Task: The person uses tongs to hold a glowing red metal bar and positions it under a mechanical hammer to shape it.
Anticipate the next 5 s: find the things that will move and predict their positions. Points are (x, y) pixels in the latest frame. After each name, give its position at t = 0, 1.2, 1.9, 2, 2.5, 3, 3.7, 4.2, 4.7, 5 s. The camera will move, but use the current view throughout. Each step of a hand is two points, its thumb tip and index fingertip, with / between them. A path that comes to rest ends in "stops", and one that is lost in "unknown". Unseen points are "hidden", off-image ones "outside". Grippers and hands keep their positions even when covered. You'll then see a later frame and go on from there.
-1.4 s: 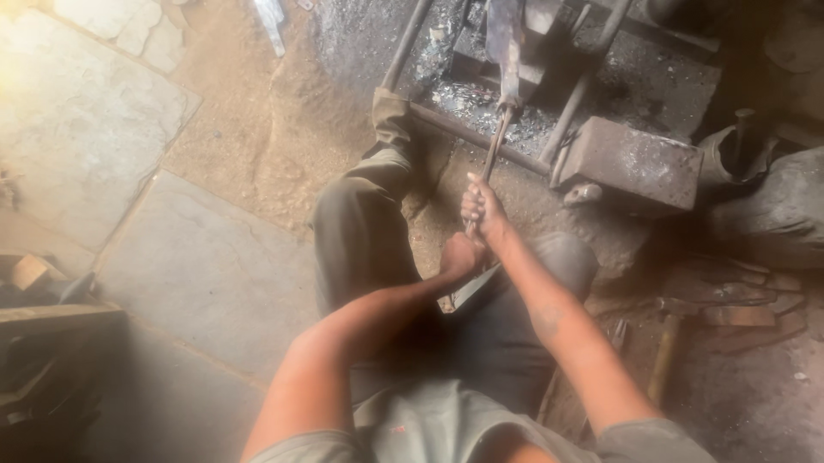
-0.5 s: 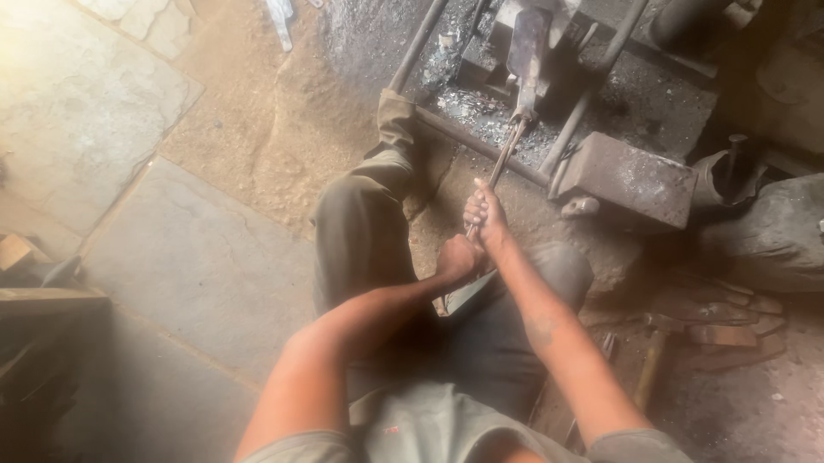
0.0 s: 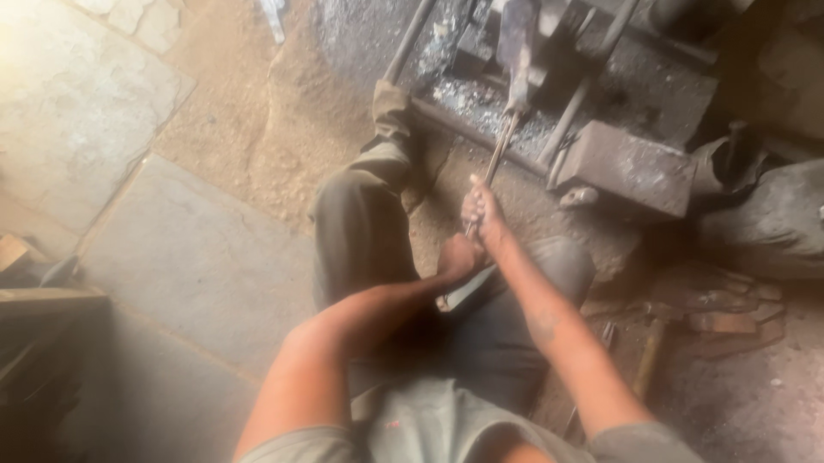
long metal tongs: (494, 163) (509, 164) (514, 161) (516, 161) (520, 158) (525, 144) (519, 125) (523, 124) (517, 121) (518, 118)
flat curved metal bar: (518, 44) (557, 46) (560, 42) (560, 44) (566, 41) (575, 37) (568, 25) (576, 26) (566, 27) (565, 25)
left hand: (479, 244)/(473, 254) (484, 224)/(479, 251) (491, 223)/(488, 249) (491, 222)/(487, 247) (494, 213)/(489, 239) (494, 203)/(491, 225) (490, 181)/(483, 204) (490, 178)/(482, 197) stops
right hand: (474, 177)/(480, 194) (487, 172)/(494, 188) (492, 169)/(499, 185) (492, 169)/(498, 184) (496, 166)/(503, 181) (520, 154)/(508, 172) (515, 133)/(505, 153) (519, 129)/(506, 151) (515, 126)/(505, 148) (516, 121)/(507, 146)

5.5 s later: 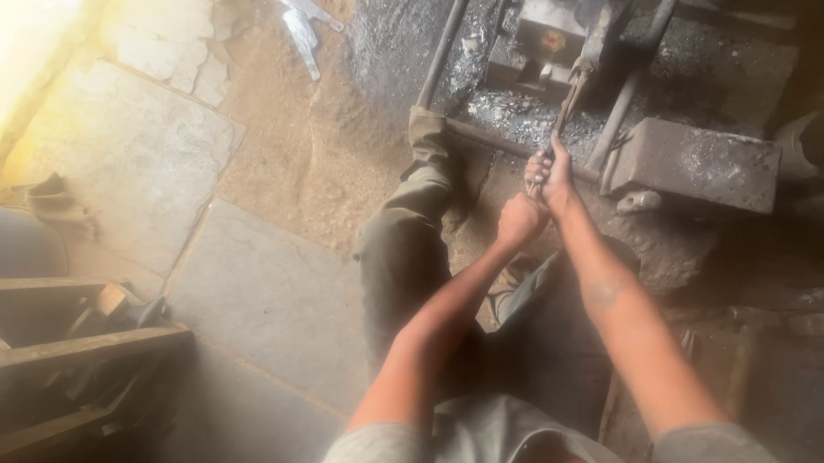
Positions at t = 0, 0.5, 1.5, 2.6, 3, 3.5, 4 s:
long metal tongs: (560, 125) (566, 125) (561, 119) (557, 114) (558, 109) (562, 111) (556, 108)
flat curved metal bar: (600, 24) (615, 21) (607, 16) (595, 21) (589, 29) (596, 27) (584, 19)
left hand: (540, 191)/(533, 211) (546, 192)/(538, 218) (544, 184)/(538, 209) (544, 183)/(539, 206) (546, 175)/(542, 202) stops
right hand: (558, 130)/(549, 157) (560, 133)/(550, 158) (558, 124)/(547, 150) (556, 119)/(546, 146) (556, 113)/(548, 141) stops

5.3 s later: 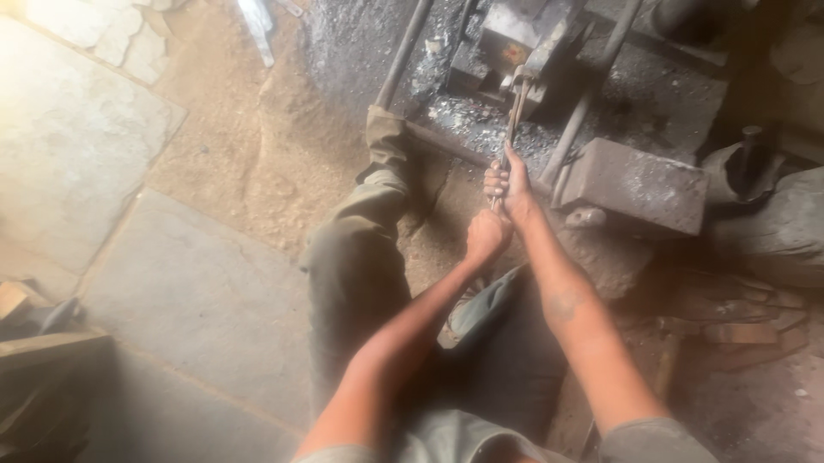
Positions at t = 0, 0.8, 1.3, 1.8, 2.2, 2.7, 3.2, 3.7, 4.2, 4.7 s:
long metal tongs: (510, 135) (500, 171) (496, 173) (498, 176) (500, 181) (558, 215) (569, 261) (576, 260) (583, 238) (512, 146)
flat curved metal bar: (554, 35) (545, 54) (544, 55) (542, 56) (546, 60) (626, 121) (651, 200) (646, 208) (654, 180) (552, 56)
left hand: (501, 206)/(498, 227) (497, 250)/(496, 269) (493, 245)/(491, 269) (498, 262)/(495, 276) (503, 259)/(497, 275) (537, 281)/(530, 297) (521, 299)/(517, 306) (523, 304)/(517, 307) (532, 283)/(520, 290) (486, 203)/(481, 219)
right hand: (508, 141)/(502, 167) (495, 178)/(492, 206) (493, 182)/(488, 208) (494, 185)/(489, 211) (498, 188)/(492, 213) (545, 221)/(536, 228) (536, 265)/(528, 273) (548, 265)/(550, 271) (565, 233)/(561, 247) (502, 151)/(497, 173)

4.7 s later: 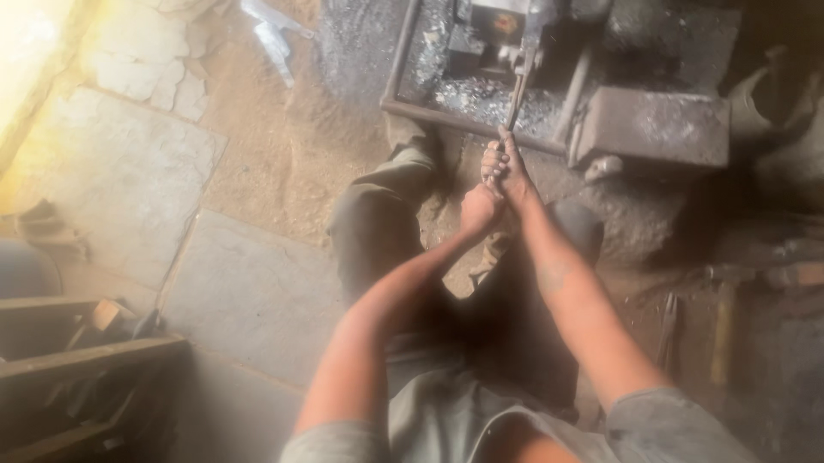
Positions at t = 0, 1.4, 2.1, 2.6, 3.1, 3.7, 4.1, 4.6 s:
long metal tongs: (511, 120) (478, 128) (469, 146) (465, 148) (460, 146) (456, 141) stops
flat curved metal bar: (534, 22) (494, 11) (492, 20) (485, 23) (480, 25) (472, 27) (471, 33) (463, 35)
left hand: (493, 179)/(493, 196) (470, 193)/(472, 216) (467, 234)/(469, 246) (465, 238)/(463, 248) (460, 234)/(462, 246) (456, 233)/(457, 245) (453, 228)/(455, 239) (452, 223)/(453, 236)
right hand: (504, 126)/(502, 148) (461, 142)/(472, 154) (451, 171)/(458, 180) (448, 173)/(452, 181) (444, 173)/(450, 180) (441, 169)/(445, 176) stops

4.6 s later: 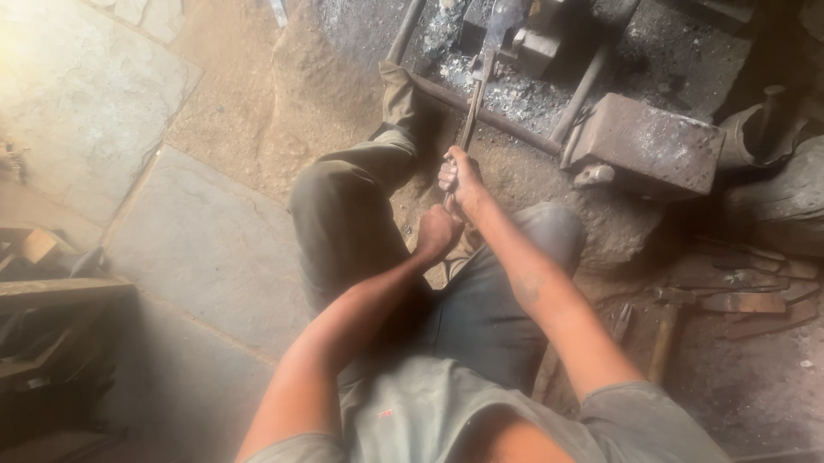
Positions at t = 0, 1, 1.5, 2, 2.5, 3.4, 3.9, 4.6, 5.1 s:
long metal tongs: (469, 126) (468, 137) (468, 130) (475, 130) (477, 129) (496, 112) (494, 109) (503, 84) (495, 75)
flat curved metal bar: (505, 18) (503, 29) (503, 24) (512, 16) (517, 14) (522, 13) (518, 11) (529, 1) outside
left hand: (453, 215)/(450, 228) (450, 211)/(448, 230) (450, 208)/(449, 232) (461, 214)/(457, 226) (459, 214)/(457, 225) (481, 175)/(474, 200) (478, 171)/(472, 196) (482, 148)/(472, 171) (477, 141)/(470, 164)
right hand: (448, 150)/(453, 160) (447, 155)/(455, 165) (446, 153)/(450, 162) (456, 152)/(457, 161) (456, 150)/(457, 157) (476, 127)/(477, 135) (475, 124)/(474, 132) (498, 90)/(493, 113) (484, 83)/(485, 104)

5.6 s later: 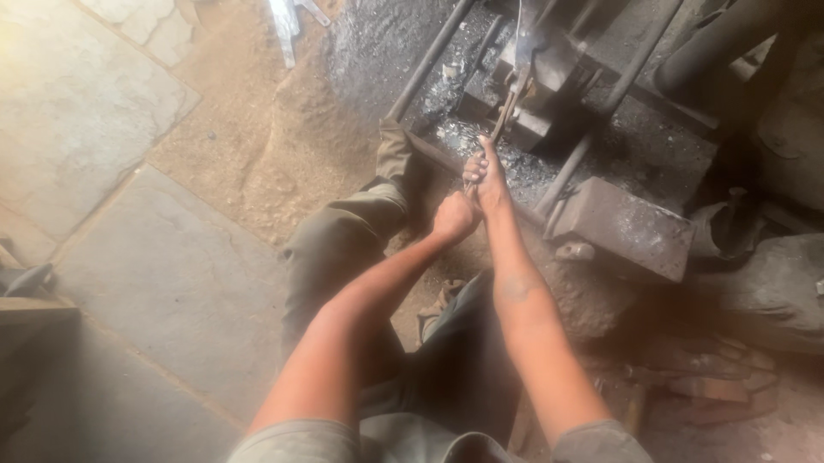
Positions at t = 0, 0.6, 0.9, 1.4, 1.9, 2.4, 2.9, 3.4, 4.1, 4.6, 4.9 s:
long metal tongs: (498, 129) (487, 120) (486, 119) (488, 118) (487, 124) (483, 131) (488, 149) (494, 168) (499, 185) (502, 193) (539, 213)
flat curved metal bar: (529, 32) (512, 32) (513, 30) (514, 33) (519, 32) (516, 24) (530, 45) (542, 61) (549, 75) (552, 80) (599, 137)
left hand: (475, 186)/(468, 207) (474, 183)/(468, 204) (472, 179)/(467, 203) (472, 176)/(465, 200) (468, 182)/(462, 206) (461, 191)/(453, 214) (456, 210)/(447, 232) (459, 229)/(446, 246) (466, 242)/(454, 262) (474, 274)/(461, 276) (493, 274)/(486, 283)
right hand: (483, 134)/(485, 154) (475, 126)/(479, 146) (473, 125)/(477, 143) (476, 124)/(478, 143) (473, 130)/(474, 148) (467, 139)/(468, 157) (468, 158)/(469, 176) (474, 175)/(473, 193) (478, 190)/(477, 207) (483, 198)/(483, 215) (518, 212)/(517, 229)

